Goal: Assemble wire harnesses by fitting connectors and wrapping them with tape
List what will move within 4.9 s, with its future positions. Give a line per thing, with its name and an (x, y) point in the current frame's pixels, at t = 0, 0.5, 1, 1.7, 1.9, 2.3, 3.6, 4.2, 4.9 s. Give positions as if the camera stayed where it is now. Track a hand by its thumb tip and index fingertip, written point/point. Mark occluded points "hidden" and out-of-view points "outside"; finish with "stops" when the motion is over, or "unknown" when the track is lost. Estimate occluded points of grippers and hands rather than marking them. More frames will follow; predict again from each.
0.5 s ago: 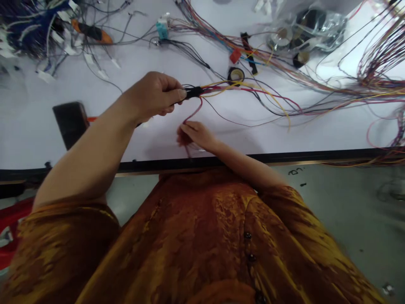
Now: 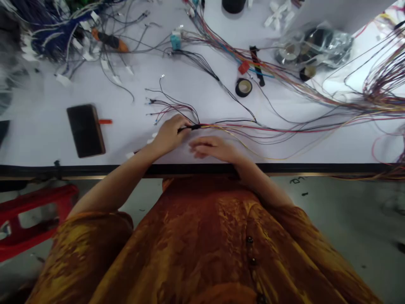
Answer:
multicolored wire harness with black taped trunk: (196, 127) (195, 129) (193, 131) (196, 132) (195, 131) (195, 133) (212, 132) (196, 132) (196, 132)
wire with small light blue connector: hidden hidden hidden hidden hidden hidden outside (213, 36) outside
left hand: (190, 128)/(192, 127) (188, 134)/(192, 130) (187, 134)/(191, 133) (189, 135)/(193, 133) (190, 133)/(194, 131) (192, 137)/(193, 133) (221, 135)/(221, 136) (220, 11)/(223, 6) outside

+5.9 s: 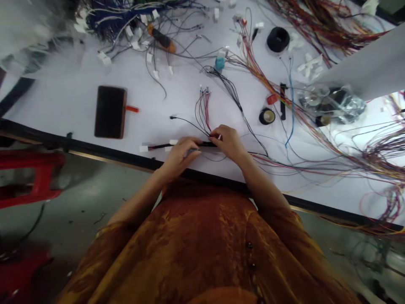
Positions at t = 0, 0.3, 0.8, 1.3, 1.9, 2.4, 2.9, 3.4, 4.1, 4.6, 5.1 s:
black tape roll with yellowish core: (267, 116) (267, 116) (267, 116) (267, 116) (267, 116) (267, 116) (267, 116) (267, 116) (267, 116) (266, 116) (192, 106)
wire with small light blue connector: (189, 153) (201, 152) (201, 153) (200, 151) (188, 139) (188, 142) (186, 143) (186, 144) (144, 120) (147, 122) (150, 118)
left hand: (199, 151)/(197, 152) (207, 154)/(204, 153) (207, 154)/(204, 153) (206, 153)/(203, 154) (182, 133)/(188, 136) (181, 135)/(185, 141) (179, 137)/(183, 142) (181, 138)/(183, 143) (136, 115)/(142, 116) (138, 115)/(141, 118) (139, 109)/(144, 114)
right hand: (211, 137)/(211, 138) (218, 132)/(217, 136) (219, 133)/(221, 132) (226, 107)/(227, 112) (196, 136)/(199, 139) (194, 139)/(195, 144) (190, 140)/(195, 147) (188, 141)/(191, 149) (269, 115)/(272, 108) (267, 113)/(269, 110) (194, 100)/(190, 96)

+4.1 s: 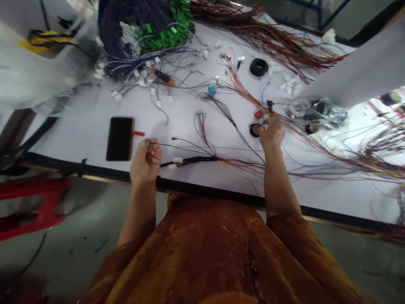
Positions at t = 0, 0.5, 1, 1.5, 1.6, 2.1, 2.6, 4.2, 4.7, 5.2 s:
black tape roll with yellowish core: (256, 130) (257, 129) (186, 129) (160, 148) (154, 149) (164, 152) (183, 142) (196, 146) (195, 151) (222, 178)
wire with small light blue connector: (149, 143) (149, 144) (150, 141) (148, 137) (148, 138) (147, 136) (155, 139) (161, 120) (157, 126) (145, 145)
left hand: (143, 140)/(148, 141) (145, 140)/(148, 142) (146, 135)/(150, 139) (147, 132)/(152, 134) (148, 131)/(152, 135) (147, 132)/(150, 137) (152, 137)/(156, 136) (188, 145)/(186, 149) (185, 146)/(181, 153) (180, 143)/(180, 145)
right hand: (260, 128)/(262, 122) (258, 127)/(259, 124) (192, 124)/(188, 121) (160, 155)/(160, 147) (160, 163)/(160, 154) (172, 157)/(167, 151) (184, 135)/(182, 131) (191, 151)/(191, 135) (186, 155)/(182, 158) (215, 177)/(219, 174)

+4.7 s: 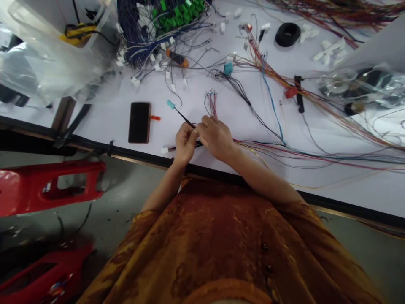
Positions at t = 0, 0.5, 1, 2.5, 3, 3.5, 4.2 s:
black tape roll with yellowish core: (209, 133) (236, 163) (244, 163) stops
wire with small light blue connector: (171, 106) (160, 127) (170, 126) hidden hidden hidden hidden
red wire with small orange connector: (249, 27) (249, 27) (249, 27) (249, 39) (249, 59) (250, 58) (209, 34)
left hand: (199, 126)/(195, 135) (194, 125)/(194, 127) (219, 138)/(215, 137) (278, 91)/(290, 79) (260, 65)/(266, 53) (270, 67)/(268, 60) (233, 7)/(243, 20)
right hand: (199, 137)/(195, 139) (229, 161)/(233, 158) (305, 134)/(298, 136) (328, 75)/(320, 82) outside outside (295, 132)/(287, 139)

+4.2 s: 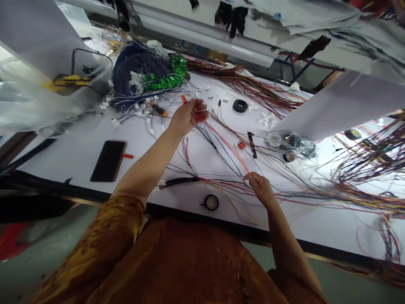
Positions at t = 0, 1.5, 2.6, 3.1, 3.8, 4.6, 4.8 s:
red wire with small orange connector: (185, 100) (167, 158) (162, 160) (150, 163) (154, 165) (158, 165) (159, 166)
left hand: (196, 96)/(203, 103) (224, 150)/(220, 160) (151, 163)/(156, 169) (133, 161)/(142, 165) (137, 157)/(142, 168) (143, 159)/(147, 168) (147, 161)/(147, 169)
right hand: (248, 177)/(244, 181) (245, 171)/(244, 175) (179, 167)/(178, 154) (148, 156)/(151, 157) (149, 162)/(151, 164) (153, 161)/(161, 167) (154, 162)/(162, 169)

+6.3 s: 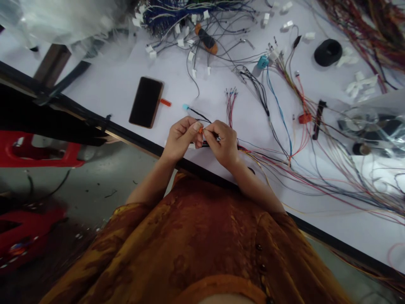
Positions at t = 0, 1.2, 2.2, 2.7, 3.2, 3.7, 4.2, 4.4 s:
black tape roll with yellowish core: (251, 172) (199, 104) (195, 125) (213, 116) (210, 137) (216, 135) (231, 122) (232, 127)
red wire with small orange connector: (201, 131) (175, 106) (179, 104) (180, 107) (174, 106) (173, 100) (185, 99) (194, 86)
left hand: (201, 123)/(201, 129) (174, 100)/(180, 104) (177, 96)/(179, 103) (179, 102)/(183, 106) (193, 104)/(198, 112) (193, 99)/(196, 109) (209, 118)/(208, 120) (219, 124)/(215, 129)
right hand: (205, 130)/(208, 140) (199, 96)/(203, 97) (198, 135)/(196, 123) (216, 113)/(215, 108) (208, 140)/(206, 128) (216, 142)/(213, 131) (229, 122)/(230, 113) (222, 129)/(227, 116)

